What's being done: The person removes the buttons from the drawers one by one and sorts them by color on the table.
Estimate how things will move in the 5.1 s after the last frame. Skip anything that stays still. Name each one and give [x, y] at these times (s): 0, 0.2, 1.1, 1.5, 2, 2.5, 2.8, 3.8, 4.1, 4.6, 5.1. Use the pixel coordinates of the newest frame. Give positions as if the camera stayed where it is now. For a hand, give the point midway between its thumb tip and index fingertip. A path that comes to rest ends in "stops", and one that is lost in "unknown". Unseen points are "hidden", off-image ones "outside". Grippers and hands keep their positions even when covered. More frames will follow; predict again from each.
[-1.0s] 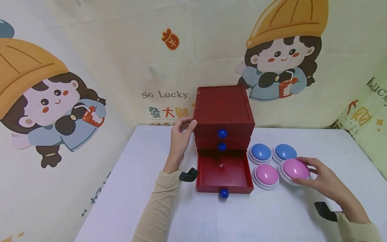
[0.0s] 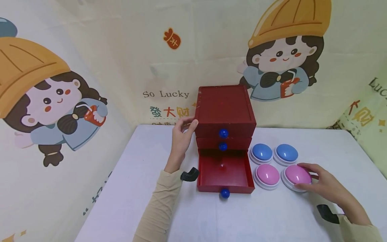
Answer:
right hand: [299, 177] [298, 177] [296, 177] [299, 172] [297, 166] [286, 168] [278, 170] [260, 182] [256, 184] [251, 191] [245, 197]

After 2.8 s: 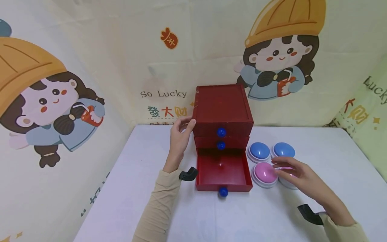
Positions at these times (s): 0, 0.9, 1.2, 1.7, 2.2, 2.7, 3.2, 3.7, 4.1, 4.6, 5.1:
right hand: [276, 168] [258, 180] [254, 183] [249, 189] [243, 195] [237, 200] [231, 199] [228, 202] [225, 201] [223, 199] [223, 198]

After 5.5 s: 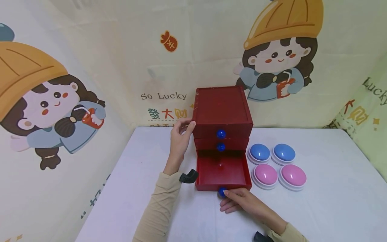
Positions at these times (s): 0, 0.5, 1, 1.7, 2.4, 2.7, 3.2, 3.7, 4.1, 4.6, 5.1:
red drawer with blue knob: [223, 173] [223, 171] [223, 169] [222, 168] [222, 166] [222, 165] [221, 163] [221, 161] [221, 160] stops
right hand: [222, 199] [223, 197] [222, 193] [222, 188] [222, 186] [221, 184] [220, 179] [220, 175] [220, 172] [219, 168] [219, 165]

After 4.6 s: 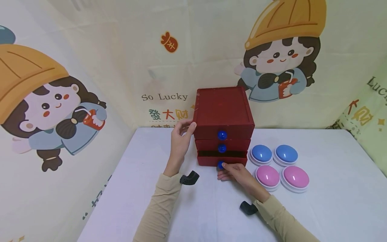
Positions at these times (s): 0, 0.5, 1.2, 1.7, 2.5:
right hand: [220, 170] [220, 166] [220, 162] [221, 161] [228, 162]

